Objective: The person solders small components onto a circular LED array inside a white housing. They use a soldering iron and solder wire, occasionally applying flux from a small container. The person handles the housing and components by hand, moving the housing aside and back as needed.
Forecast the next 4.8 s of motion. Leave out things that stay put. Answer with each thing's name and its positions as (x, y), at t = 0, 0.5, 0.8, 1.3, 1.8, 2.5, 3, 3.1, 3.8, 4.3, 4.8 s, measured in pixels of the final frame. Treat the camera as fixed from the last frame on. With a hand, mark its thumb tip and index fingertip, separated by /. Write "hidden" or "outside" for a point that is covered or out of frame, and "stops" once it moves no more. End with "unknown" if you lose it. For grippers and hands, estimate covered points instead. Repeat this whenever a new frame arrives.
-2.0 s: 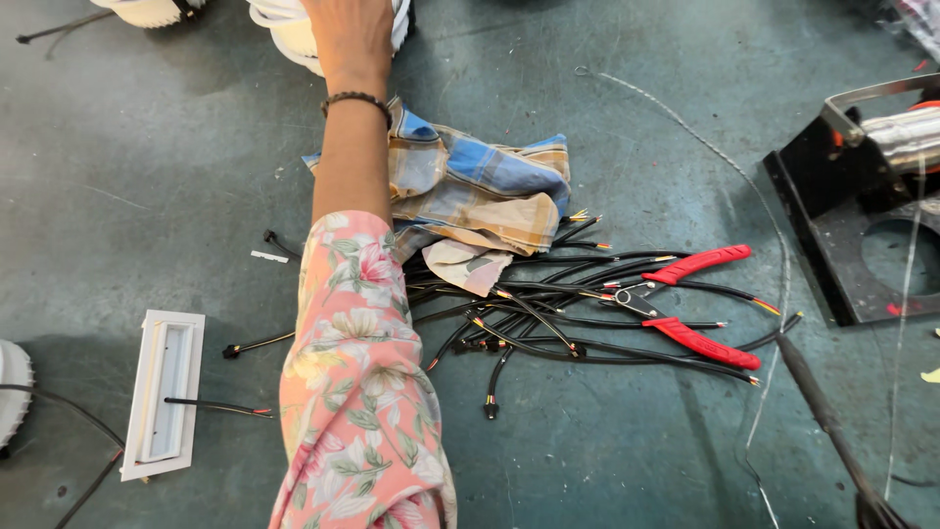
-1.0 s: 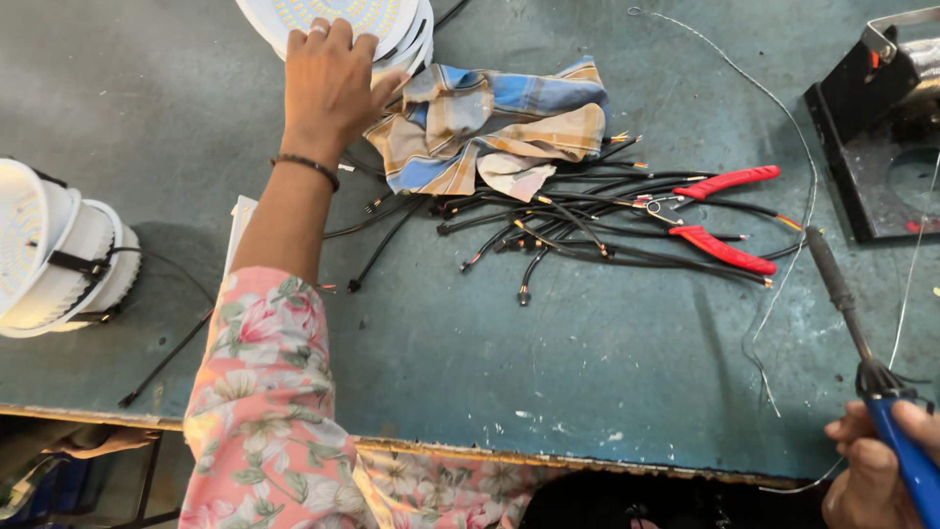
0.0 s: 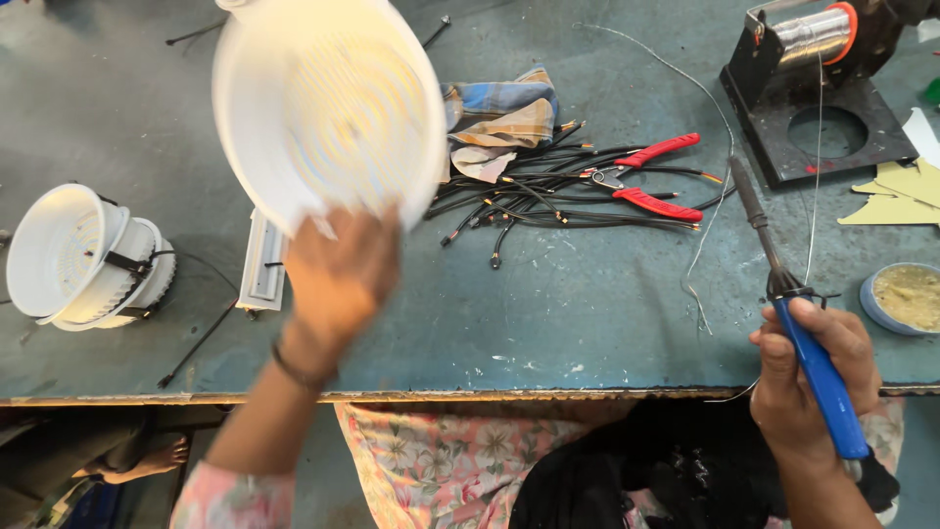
blue-handled soldering iron: (793, 306) (697, 372) (672, 345) (658, 279) (652, 281) (649, 282) (651, 281) (651, 281) (647, 281) stops
round white LED housing: (331, 115) (525, 341) (530, 347) stops
left hand: (376, 222)/(392, 202) (583, 422)/(589, 395) (500, 364)/(512, 331) (515, 358)/(518, 353) (511, 359)/(508, 352) (500, 352)/(505, 340) (505, 346)/(502, 343) (506, 343)/(503, 340) (481, 318)/(486, 317) (508, 353)/(504, 348) (514, 363)/(511, 358)
right hand: (769, 336)/(798, 314) (639, 422)/(676, 398) (594, 411)/(651, 367) (604, 366)/(644, 304) (604, 363)/(637, 308) (603, 363)/(635, 305) (604, 361)/(636, 304) (605, 359)/(635, 304) (601, 357)/(630, 299) stops

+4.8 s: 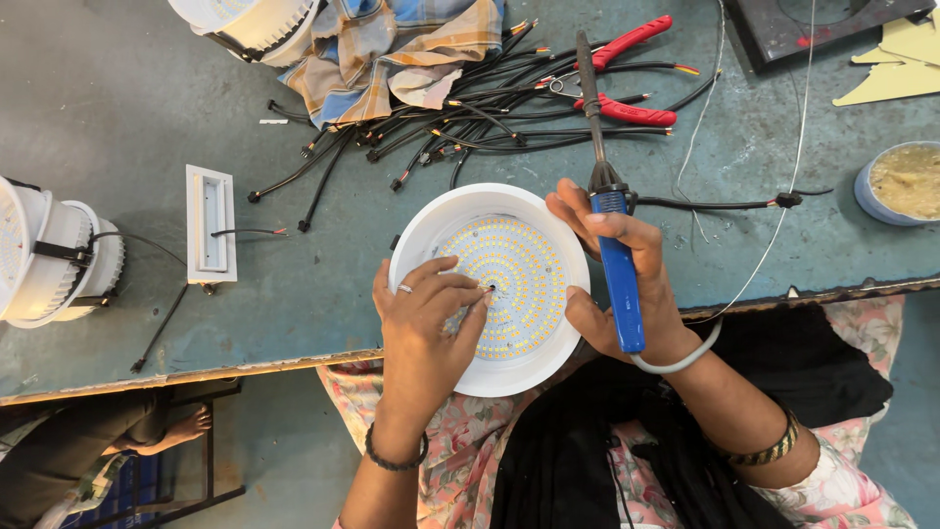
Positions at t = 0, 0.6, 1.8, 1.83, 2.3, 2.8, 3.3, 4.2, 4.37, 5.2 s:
blue-handled soldering iron: (608, 198) (611, 195) (753, 144) (800, 141) outside outside (790, 204) (670, 204) (665, 206) (660, 211)
round white LED housing: (489, 288) (492, 287) (520, 283) (519, 283) (522, 273) (538, 244) (548, 264) (566, 273) stops
small blue tub of flux: (902, 184) (902, 184) (902, 184) (902, 184) (902, 184) (900, 192) (658, 295) (567, 277) stops
left hand: (485, 303)/(481, 298) (503, 300)/(500, 292) (519, 296)/(514, 293) (519, 296)/(513, 292) (525, 267)/(520, 263) (540, 258)/(537, 254) (553, 278)/(551, 269) stops
right hand: (569, 288)/(590, 225) (572, 287)/(595, 221) (704, 220)/(753, 181) (734, 219)/(792, 169) (854, 245)/outside (854, 209)/outside (672, 324)/(763, 232) (631, 320)/(638, 236) (627, 322)/(633, 237) (625, 324)/(630, 240)

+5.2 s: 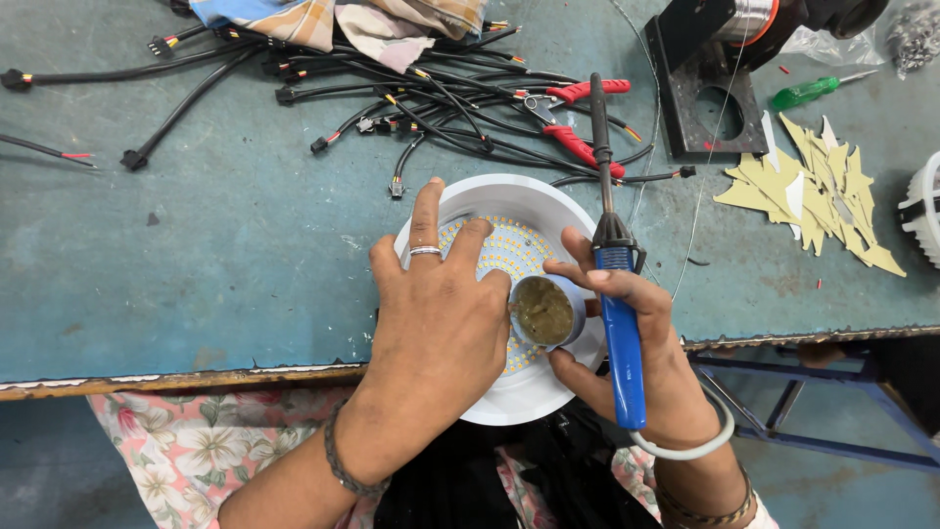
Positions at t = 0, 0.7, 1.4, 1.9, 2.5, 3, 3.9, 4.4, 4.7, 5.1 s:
blue-handled soldering iron: (614, 257) (832, 273) (778, 352) (762, 361) (754, 373) (768, 398) (762, 407) (762, 397) stops
round white LED housing: (499, 298) (493, 298) (469, 293) (455, 291) (460, 292) (459, 293) (435, 307) (438, 306) stops
small blue tub of flux: (545, 310) (722, 293) (758, 294) stops
left hand: (493, 306)/(490, 292) (494, 310)/(487, 296) (458, 297)/(449, 294) (445, 290)/(437, 287) (447, 296)/(439, 292) (446, 292)/(436, 287) (437, 302)/(432, 285) stops
right hand: (549, 355)/(597, 280) (671, 337)/(814, 305) (695, 317)/(795, 277) (682, 318)/(784, 289) (680, 319)/(763, 294) (715, 329)/(782, 313) (762, 399)/(770, 389) (761, 388)/(769, 379) stops

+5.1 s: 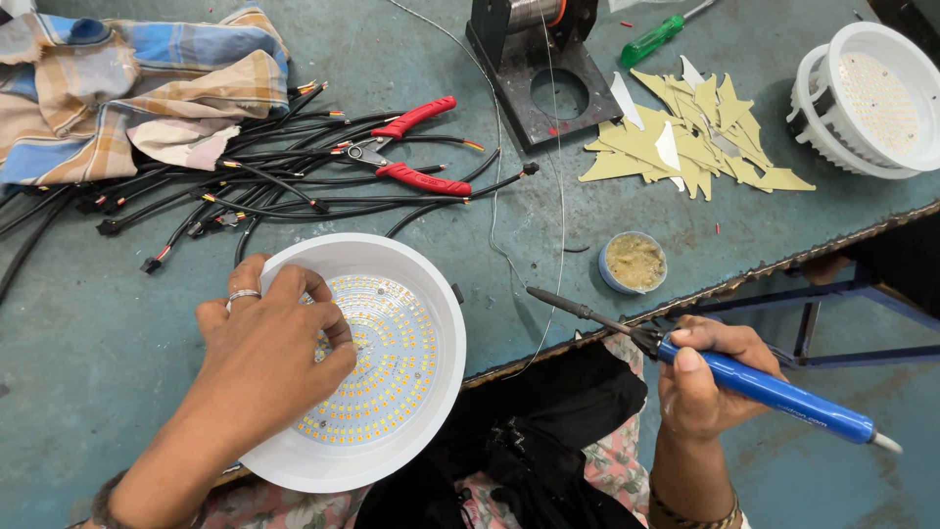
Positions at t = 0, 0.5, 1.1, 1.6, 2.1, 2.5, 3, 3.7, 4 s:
blue-handled soldering iron: (693, 357) (691, 356) (704, 290) (645, 298) (517, 313) (509, 312) (501, 315) (500, 317) (489, 320)
round white LED housing: (350, 361) (350, 361) (357, 350) (380, 329) stops
left hand: (341, 354)/(338, 341) (343, 355)/(340, 342) (356, 345)/(348, 333) (359, 333)/(358, 328) (358, 338)/(356, 332) (356, 333)/(354, 325) stops
right hand: (688, 350)/(693, 337) (685, 348)/(690, 338) (738, 272)/(712, 281) (680, 288)/(671, 284) (480, 311)/(492, 297) (473, 311)/(480, 300) (464, 314)/(472, 302) (465, 315)/(472, 304) (451, 320)/(457, 312)

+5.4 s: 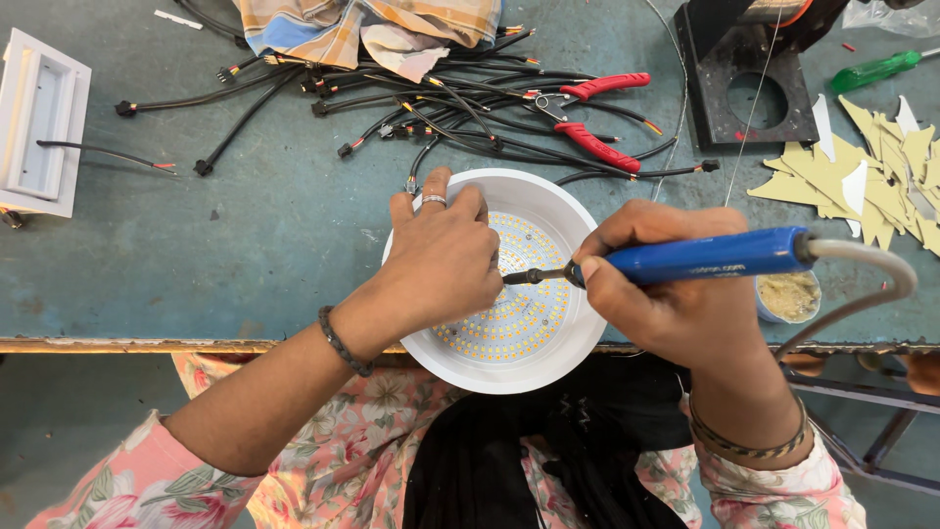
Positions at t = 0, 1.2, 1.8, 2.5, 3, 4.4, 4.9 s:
blue-handled soldering iron: (634, 264) (628, 272) (630, 281) (696, 296) (667, 293) (634, 295) (608, 287)
left hand: (481, 271)/(471, 263) (483, 269)/(471, 263) (482, 272)/(473, 262) (481, 270)/(474, 258) (478, 276)/(477, 271) (446, 284)/(470, 266) (480, 285)/(484, 282)
right hand: (589, 261)/(594, 259) (585, 268)/(590, 264) (588, 272)/(595, 266) (668, 291)/(667, 276) (644, 288)/(642, 275) (643, 329)/(650, 286) (591, 319)/(609, 274)

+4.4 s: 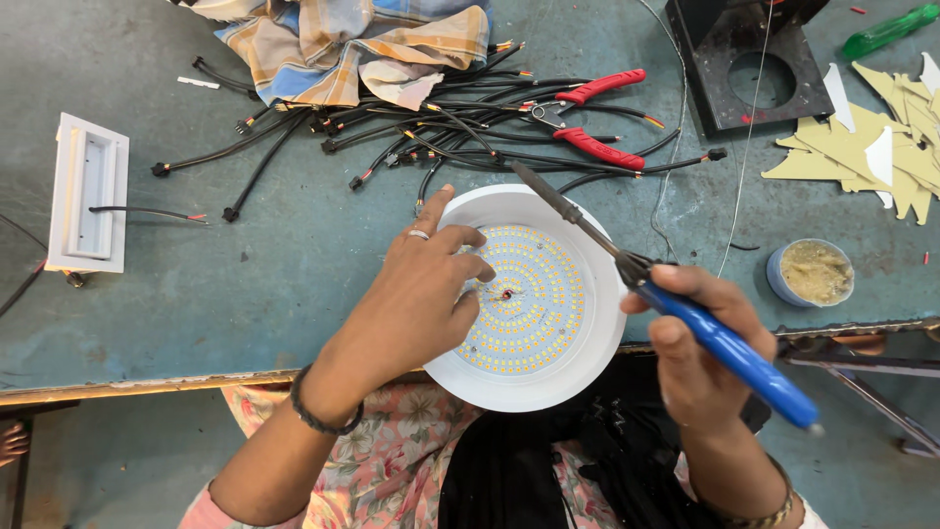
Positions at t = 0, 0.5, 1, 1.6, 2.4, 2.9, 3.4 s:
blue-handled soldering iron: (654, 291) (625, 286) (620, 280) stops
left hand: (465, 297)/(487, 276) (499, 294)/(503, 292) (496, 290)/(486, 274) (473, 303)/(482, 274) (487, 298)/(475, 293) (488, 313)/(494, 309) (510, 299)/(500, 301)
right hand: (665, 325)/(669, 280) (611, 319)/(625, 272) (601, 308)/(620, 261) (596, 303)/(614, 255) (598, 310)/(616, 261) stops

